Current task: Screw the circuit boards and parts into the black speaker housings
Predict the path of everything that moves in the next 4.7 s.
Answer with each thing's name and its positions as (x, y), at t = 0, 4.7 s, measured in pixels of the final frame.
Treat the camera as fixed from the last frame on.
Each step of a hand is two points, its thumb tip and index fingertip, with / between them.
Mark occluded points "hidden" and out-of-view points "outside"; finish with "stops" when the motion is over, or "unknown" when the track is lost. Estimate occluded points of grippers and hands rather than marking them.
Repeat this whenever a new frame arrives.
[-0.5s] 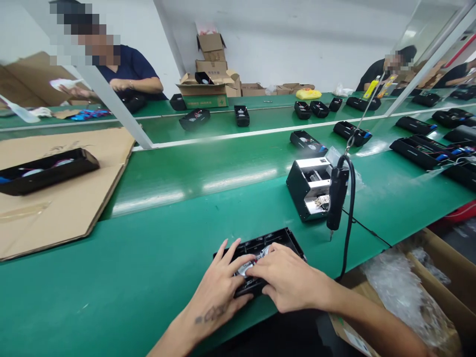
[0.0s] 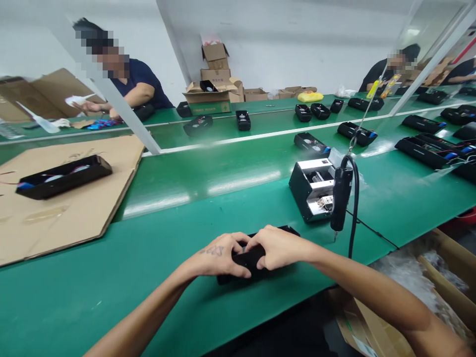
black electric screwdriver: (341, 198) (394, 169)
left hand: (248, 277)/(235, 272) (260, 275)/(260, 273)
right hand: (261, 267)/(245, 262) (355, 166)/(367, 168)

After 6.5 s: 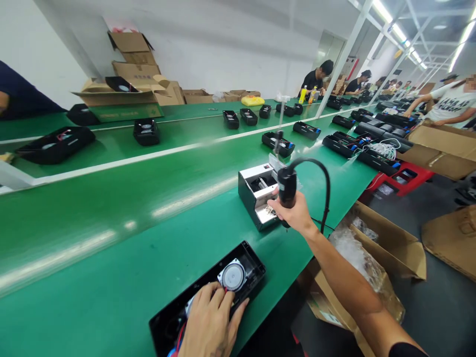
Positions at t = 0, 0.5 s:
black electric screwdriver: (287, 190) (296, 184)

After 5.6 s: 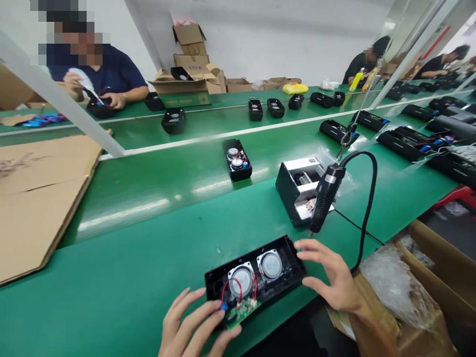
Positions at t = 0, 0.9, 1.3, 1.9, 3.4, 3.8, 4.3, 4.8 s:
black electric screwdriver: (326, 196) (326, 196) (326, 196) (326, 196) (326, 196) (326, 196) (326, 196) (343, 211)
black speaker housing: (255, 279) (256, 278) (258, 280) (258, 278) (252, 260) (253, 259) (257, 276) (255, 279)
left hand: (224, 313)/(224, 312) (239, 306)/(241, 301) (244, 313)/(248, 298) (250, 308)/(245, 300) (243, 289)/(228, 286) (244, 288)/(234, 287) (247, 307)/(242, 305) (248, 313)/(240, 311)
right hand: (300, 278)/(292, 259) (266, 297)/(260, 311) (270, 311)/(260, 315) (264, 294)/(256, 306) (249, 282)/(243, 270) (250, 281)/(242, 273) (288, 251)/(283, 239) (316, 214)/(322, 208)

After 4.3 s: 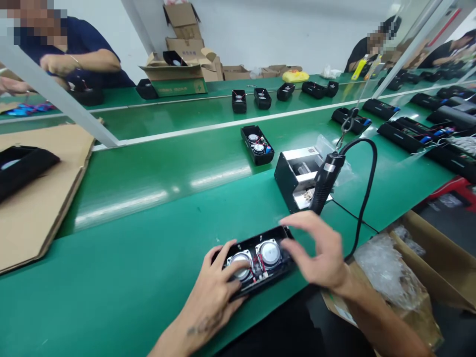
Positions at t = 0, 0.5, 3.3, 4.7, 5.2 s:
black electric screwdriver: (326, 182) (338, 201) hidden (308, 255) (339, 245)
black speaker housing: (254, 263) (253, 266) (259, 253) (263, 247) (268, 247)
left hand: (245, 292)/(241, 290) (246, 296)/(239, 295) (259, 277)/(253, 280) (262, 270)/(269, 256) (260, 268)/(270, 257)
right hand: (284, 238)/(280, 226) (313, 203)/(319, 198) unknown

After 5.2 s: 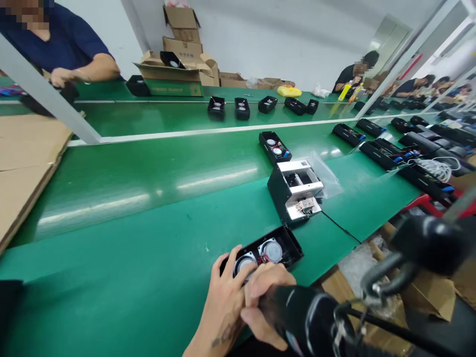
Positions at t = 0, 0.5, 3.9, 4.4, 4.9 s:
black electric screwdriver: (339, 266) (387, 258) (321, 201) stops
black speaker housing: (260, 258) (258, 257) hidden (240, 155) (240, 155)
black speaker housing: hidden hidden hidden (244, 271) (246, 283)
left hand: (251, 280)/(262, 268) (247, 280)/(246, 280) unknown

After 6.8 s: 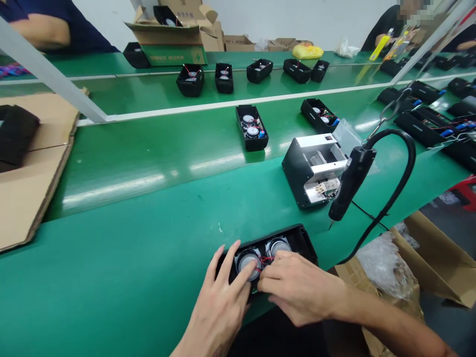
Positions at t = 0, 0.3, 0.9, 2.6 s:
black electric screwdriver: (351, 181) (351, 181) (351, 181) (381, 149)
black speaker housing: (268, 261) (270, 244) (263, 243) (261, 245)
left hand: (252, 287)/(258, 278) (249, 277)/(250, 272) (253, 271)/(242, 268) (261, 269)/(255, 270)
right hand: (272, 300)/(267, 298) (266, 274)/(254, 267) (257, 266)/(245, 253) (342, 157)/(351, 157)

